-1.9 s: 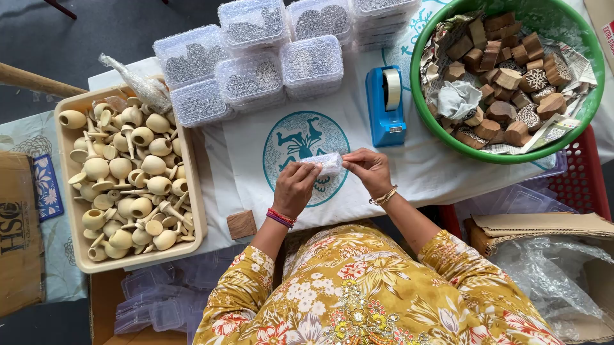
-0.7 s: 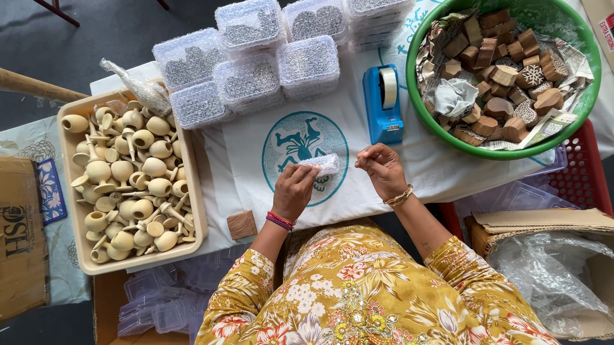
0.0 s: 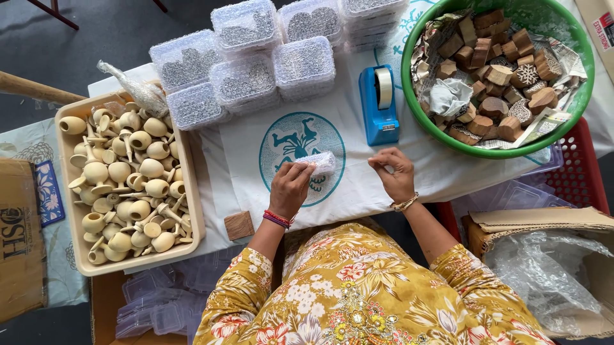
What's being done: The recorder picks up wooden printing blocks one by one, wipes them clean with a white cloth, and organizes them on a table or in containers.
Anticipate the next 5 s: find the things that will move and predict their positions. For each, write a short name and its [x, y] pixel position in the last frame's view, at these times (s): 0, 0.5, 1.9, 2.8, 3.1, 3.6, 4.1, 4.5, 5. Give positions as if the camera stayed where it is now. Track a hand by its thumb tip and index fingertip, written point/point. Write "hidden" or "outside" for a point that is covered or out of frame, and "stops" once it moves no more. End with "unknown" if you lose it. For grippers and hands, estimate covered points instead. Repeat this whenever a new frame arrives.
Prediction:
strip of clear tape: hidden hidden hidden [382, 108] [384, 109] [386, 111] [388, 111] [389, 112] [388, 122]
right hand: [372, 162]/[370, 159] [392, 129]/[389, 126] [388, 161]/[390, 155] [383, 114]/[384, 114] [389, 116]/[387, 118] [391, 120]/[392, 121] [394, 126]/[395, 124] [391, 128]/[396, 122] [391, 126]/[393, 129]

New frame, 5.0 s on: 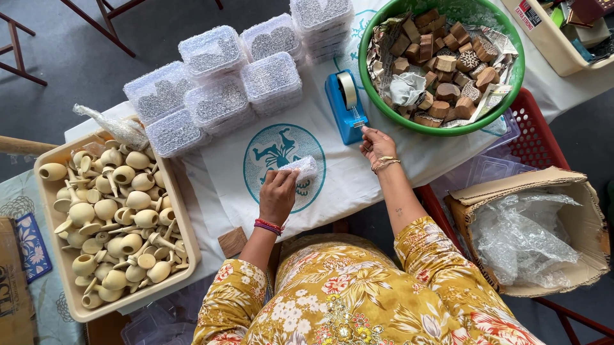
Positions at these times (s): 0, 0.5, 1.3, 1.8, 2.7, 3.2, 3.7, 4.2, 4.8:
strip of clear tape: hidden hidden hidden hidden hidden hidden hidden [363, 109] [367, 126]
right hand: [364, 128]/[367, 130] [361, 132]/[362, 132] [313, 166]/[316, 168] [314, 168]/[327, 166] [313, 172]/[311, 160] [314, 171]/[310, 156] [362, 116]/[368, 113] [366, 114]/[367, 113] [370, 128]/[371, 133]

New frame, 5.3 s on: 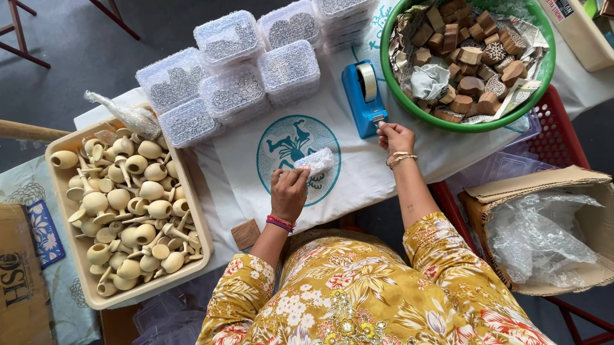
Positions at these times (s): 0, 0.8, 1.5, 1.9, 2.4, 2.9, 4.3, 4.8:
left hand: [304, 178]/[309, 168] [306, 171]/[300, 151] [305, 171]/[311, 159] [303, 169]/[309, 157] [315, 172]/[308, 164] [316, 175]/[306, 160] [305, 163]/[302, 153] [323, 170]/[314, 160]
right hand: [380, 122]/[381, 126] [312, 163]/[317, 160] [316, 163]/[325, 161] [321, 167]/[332, 162] [341, 171]/[352, 162] [343, 177]/[343, 172] [324, 171]/[324, 158] [325, 169]/[325, 158]

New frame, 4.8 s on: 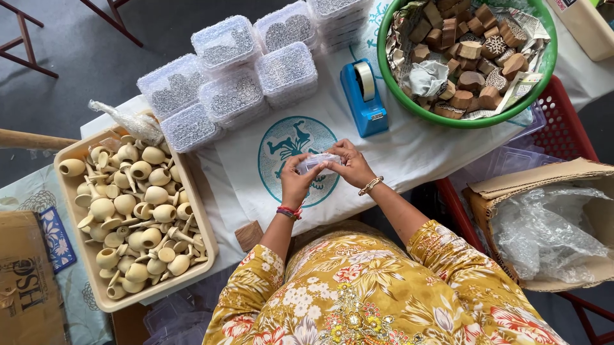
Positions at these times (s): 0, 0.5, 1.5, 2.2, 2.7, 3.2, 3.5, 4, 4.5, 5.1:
left hand: [322, 166]/[312, 156] [313, 156]/[314, 151] [309, 170]/[303, 157] [316, 163]/[308, 150] [319, 164]/[311, 160] [319, 158]/[314, 159] [322, 156]/[315, 158] [309, 163]/[303, 148] [317, 173]/[310, 150] [320, 160]/[314, 158]
right hand: [323, 165]/[323, 155] [328, 163]/[324, 153] [327, 162]/[327, 153] [336, 164]/[334, 148] [326, 154]/[330, 151] [327, 170]/[328, 136] [325, 167]/[324, 147] [325, 160]/[326, 152] [325, 161]/[326, 152] [338, 155]/[334, 150]

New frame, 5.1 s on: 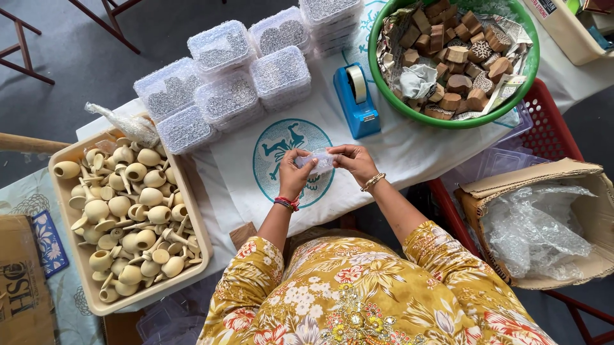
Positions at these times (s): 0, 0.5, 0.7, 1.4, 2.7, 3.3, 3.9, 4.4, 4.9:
left hand: [317, 160]/[311, 158] [301, 160]/[293, 149] [302, 165]/[295, 153] [307, 166]/[309, 161] [310, 160]/[310, 157] [313, 163]/[313, 160] [315, 170]/[319, 156] [315, 173]/[320, 160] [316, 174]/[320, 162]
right hand: [335, 155]/[331, 150] [324, 161]/[319, 152] [325, 160]/[320, 152] [329, 163]/[323, 159] [324, 164]/[321, 158] [324, 164]/[322, 159] [326, 166]/[325, 159] [369, 113]/[373, 112] [371, 114]/[374, 114]

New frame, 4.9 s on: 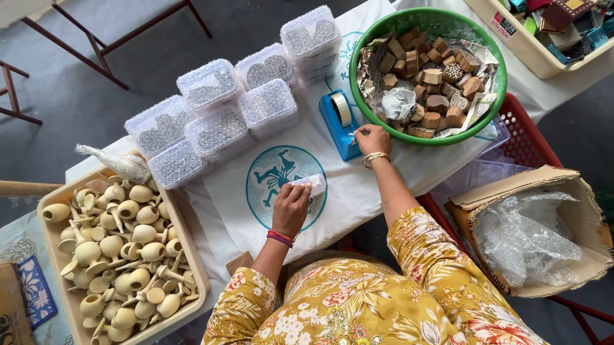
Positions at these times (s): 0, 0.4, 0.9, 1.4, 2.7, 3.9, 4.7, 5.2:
strip of clear tape: hidden [354, 130] [356, 133] [358, 146] hidden hidden hidden hidden
left hand: [308, 195]/[310, 183] [307, 196]/[310, 184] [307, 194]/[309, 183] [308, 192]/[310, 181] [306, 192]/[308, 183] [309, 186]/[309, 175] [291, 185]/[286, 176] [292, 189]/[290, 187]
right hand: [355, 132]/[358, 132] [360, 126]/[360, 130] [363, 140]/[364, 141] [359, 145]/[362, 147] [314, 177]/[317, 177] [315, 187]/[319, 157] [305, 185]/[304, 167] [299, 184]/[301, 169]

